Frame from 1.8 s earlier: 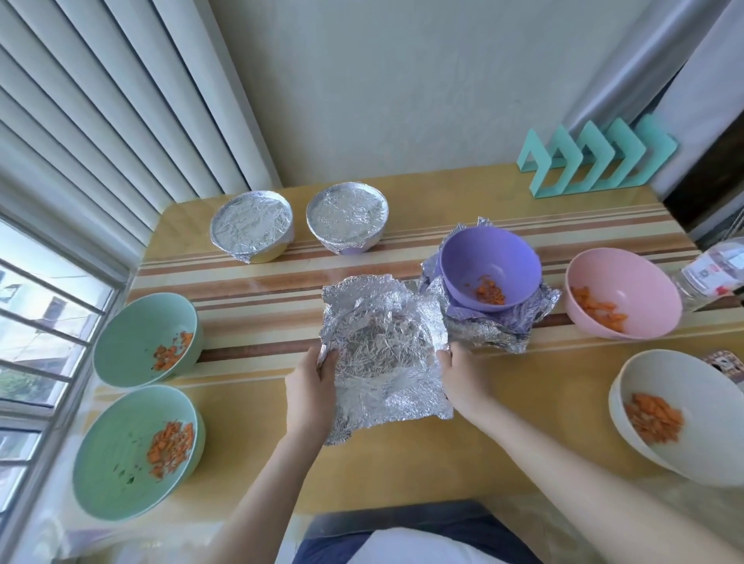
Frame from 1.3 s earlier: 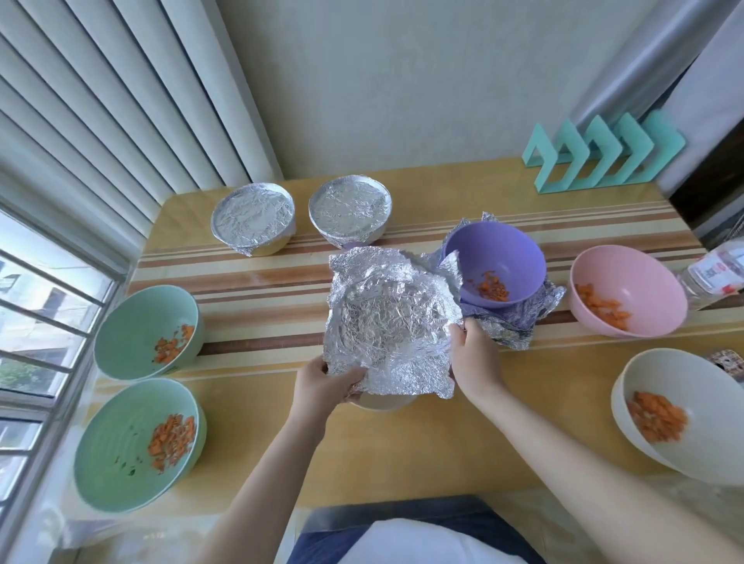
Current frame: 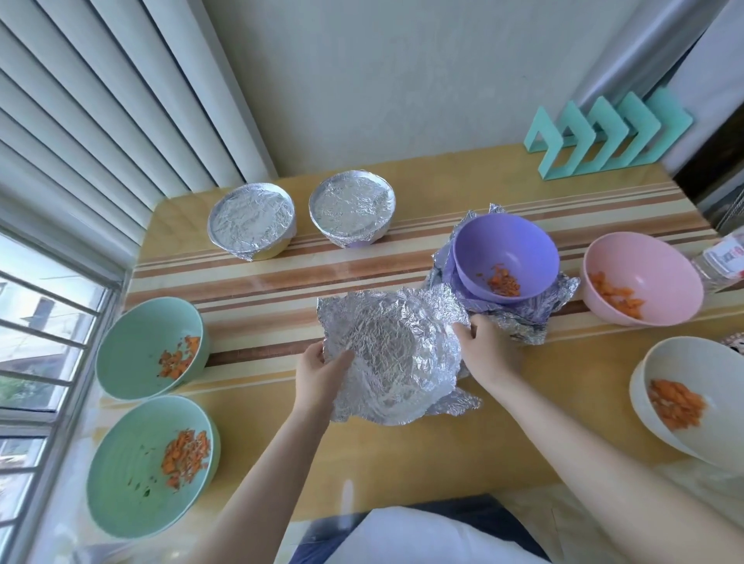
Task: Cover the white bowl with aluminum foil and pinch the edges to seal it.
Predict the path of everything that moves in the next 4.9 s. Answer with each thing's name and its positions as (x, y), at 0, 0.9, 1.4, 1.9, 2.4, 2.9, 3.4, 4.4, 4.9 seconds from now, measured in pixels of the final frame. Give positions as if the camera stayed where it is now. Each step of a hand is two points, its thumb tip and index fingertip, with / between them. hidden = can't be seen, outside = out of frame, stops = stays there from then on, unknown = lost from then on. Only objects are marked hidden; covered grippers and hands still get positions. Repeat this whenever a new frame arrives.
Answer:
aluminum foil sheet: (393, 354) (396, 357) (393, 358) (396, 360) (400, 360) (395, 361) (395, 375) (416, 401) (444, 422)
white bowl: hidden hidden hidden hidden hidden (394, 364) (394, 376) (417, 402) (447, 423)
left hand: (354, 352)/(345, 359) (345, 364)/(334, 391) (347, 364)/(335, 389) (334, 368)/(330, 390) (387, 349)/(387, 321) (362, 330)/(364, 302) (351, 332)/(362, 317) (366, 357)/(380, 358) (415, 359)/(413, 342)
right hand: (460, 319)/(470, 340) (462, 329)/(473, 321) (404, 341)/(406, 302) (407, 359)/(416, 314) (413, 365)/(415, 319) (417, 342)/(423, 304) (434, 342)/(426, 319) (460, 365)/(450, 343) (470, 367)/(459, 334)

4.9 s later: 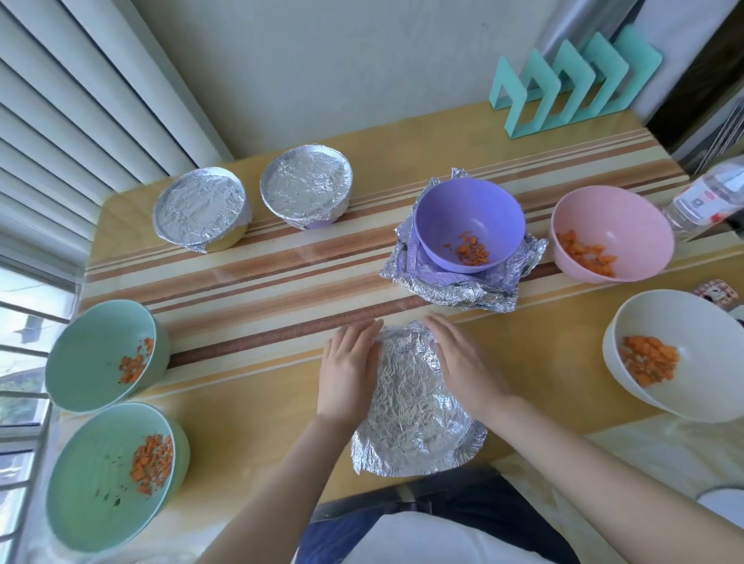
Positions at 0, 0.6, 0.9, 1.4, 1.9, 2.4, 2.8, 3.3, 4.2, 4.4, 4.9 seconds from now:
aluminum foil sheet: (413, 401) (416, 407) (418, 406) (417, 367) (415, 367) (416, 368) (427, 386) (434, 393) (419, 380) (418, 381) (423, 391)
white bowl: (413, 404) (416, 408) (418, 407) (417, 369) (416, 369) (416, 370) (425, 388) (432, 396) (419, 383) (418, 383) (423, 394)
left hand: (378, 340)/(377, 323) (393, 330)/(394, 330) (393, 330)/(393, 330) (360, 373)/(352, 381) (385, 318)/(391, 300) (375, 317)/(384, 312) (390, 328)/(398, 321) (381, 343)/(393, 337) (354, 364)/(364, 354) (354, 367)/(359, 355) (367, 401)/(378, 414)
right hand: (437, 342)/(425, 309) (428, 333)/(403, 320) (425, 331)/(403, 321) (434, 346)/(420, 311) (433, 316)/(421, 292) (447, 316)/(430, 300) (435, 318)/(422, 298) (425, 328)/(408, 320) (466, 342)/(455, 323) (467, 342)/(455, 323) (453, 344)/(449, 317)

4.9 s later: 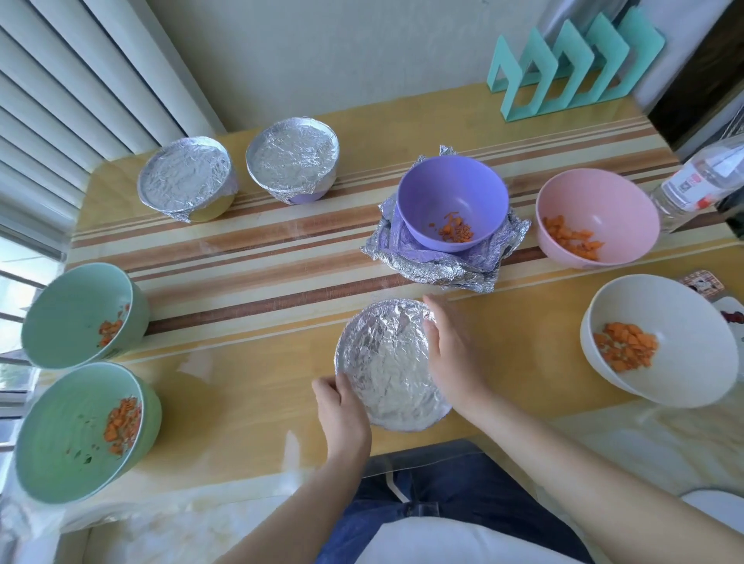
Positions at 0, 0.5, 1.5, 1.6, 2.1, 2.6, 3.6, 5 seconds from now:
aluminum foil sheet: (393, 365) (408, 370) (438, 389) (438, 389) (440, 387) (438, 375) (439, 373) (444, 369)
white bowl: (393, 367) (408, 373) (438, 392) (438, 391) (440, 389) (438, 377) (439, 375) (444, 371)
left hand: (337, 372)/(347, 385) (369, 319)/(376, 304) (393, 331)/(398, 327) (397, 330)/(402, 326) (406, 323)/(408, 323) (404, 312)/(403, 320) (413, 301)/(415, 303) (403, 305)/(405, 306)
right hand: (426, 320)/(424, 294) (451, 327)/(444, 308) (448, 325)/(432, 308) (443, 321)/(429, 309) (449, 320)/(438, 329) (442, 307)/(420, 306) (461, 317)/(436, 309) (433, 294)/(421, 290)

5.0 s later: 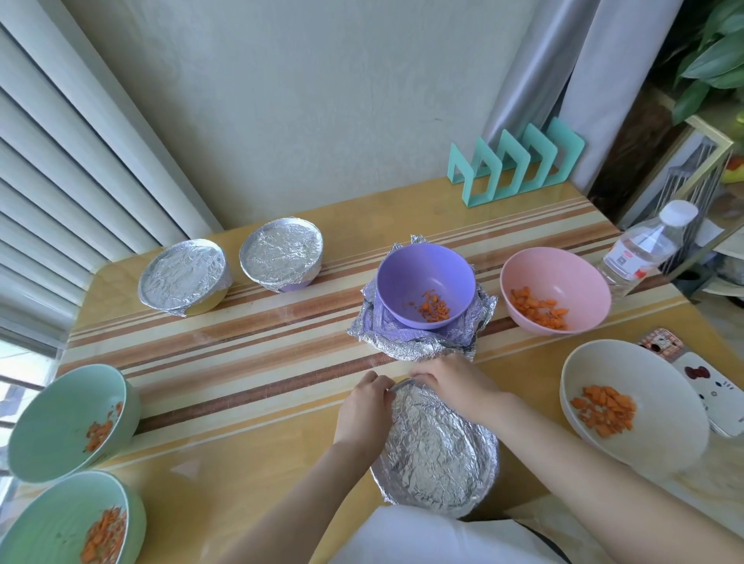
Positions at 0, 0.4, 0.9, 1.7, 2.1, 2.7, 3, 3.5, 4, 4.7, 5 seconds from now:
left hand: (389, 386)/(392, 386) (396, 388)/(399, 386) (401, 392)/(405, 387) (405, 391)/(407, 388) (401, 393)/(404, 391) (405, 385)/(408, 384) (405, 385)/(407, 382) (403, 387)/(404, 383) stops
right hand: (415, 373)/(405, 369) (430, 381)/(410, 386) (435, 384)/(423, 394) (435, 384)/(409, 387) (426, 384)/(424, 392) (439, 385)/(424, 380) (428, 382)/(424, 392) (439, 385)/(427, 388) (454, 384)/(429, 380) (437, 384)/(412, 385) (429, 382)/(420, 391)

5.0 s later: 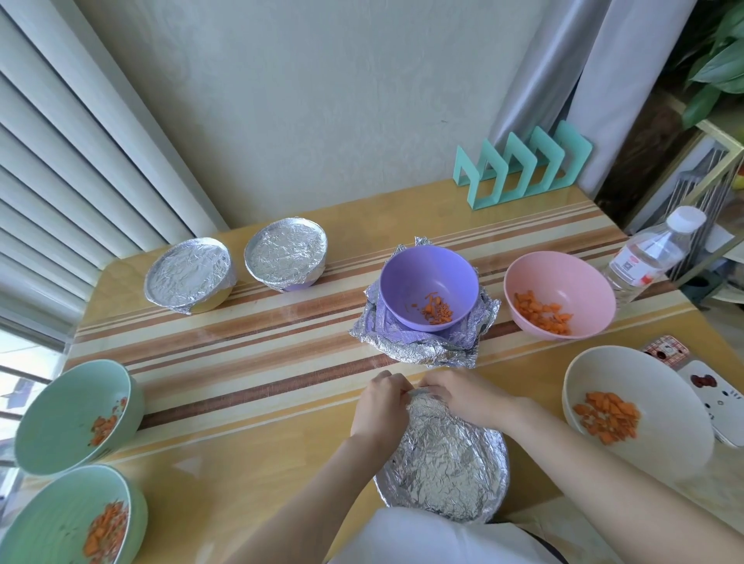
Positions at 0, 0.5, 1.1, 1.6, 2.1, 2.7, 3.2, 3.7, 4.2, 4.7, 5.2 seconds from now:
aluminum foil sheet: (441, 456) (438, 455) (431, 453) (437, 455) (436, 456) (424, 453) (419, 450) (421, 452) (422, 454) (418, 435) (428, 448)
white bowl: (441, 458) (438, 457) (431, 455) (437, 457) (436, 458) (424, 456) (419, 452) (421, 454) (422, 456) (418, 437) (428, 450)
left hand: (399, 388)/(408, 383) (398, 389)/(404, 385) (390, 387)/(398, 386) (397, 385)/(404, 383) (394, 388)/(400, 386) (376, 392)/(384, 389) (376, 391)/(379, 386) (384, 388)/(392, 389) (388, 389)/(391, 389) (374, 378)/(381, 377) (388, 388)/(395, 387)
right hand: (430, 385)/(421, 394) (440, 389)/(435, 393) (433, 385)/(416, 377) (423, 382)/(410, 383) (428, 386)/(408, 387) (433, 388)/(410, 377) (445, 389)/(408, 363) (437, 389)/(407, 377) (428, 390)/(405, 390) (424, 372)/(414, 361) (421, 378)/(405, 367)

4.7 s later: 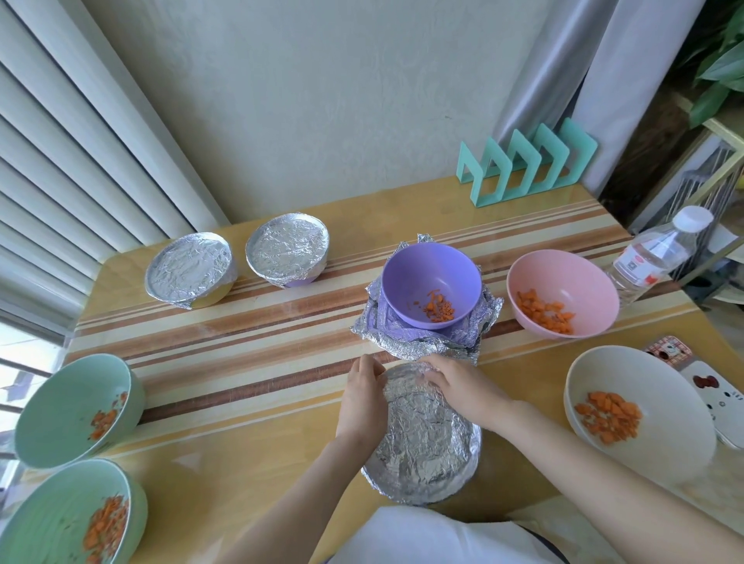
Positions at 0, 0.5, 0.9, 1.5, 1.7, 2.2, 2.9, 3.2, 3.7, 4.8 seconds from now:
aluminum foil sheet: (418, 433) (429, 445) (434, 449) (440, 452) (441, 452) (439, 450) (432, 447) (430, 446) (431, 448) (423, 450)
white bowl: (418, 435) (429, 447) (434, 452) (440, 454) (441, 454) (439, 452) (432, 449) (430, 448) (431, 451) (423, 453)
left hand: (375, 375)/(382, 374) (389, 385)/(396, 384) (393, 385)/(402, 382) (402, 383)/(408, 384) (400, 385)/(406, 385) (407, 385)/(409, 385) (404, 378)/(407, 375) (399, 377)/(402, 373) (408, 374)/(410, 370) (390, 383)/(395, 379)
right hand: (426, 370)/(415, 358) (423, 376)/(407, 365) (438, 383)/(410, 373) (438, 381)/(415, 376) (436, 380)/(413, 377) (457, 385)/(422, 367) (433, 380)/(415, 369) (424, 379)/(412, 369) (425, 377)/(412, 374) (431, 380)/(416, 368)

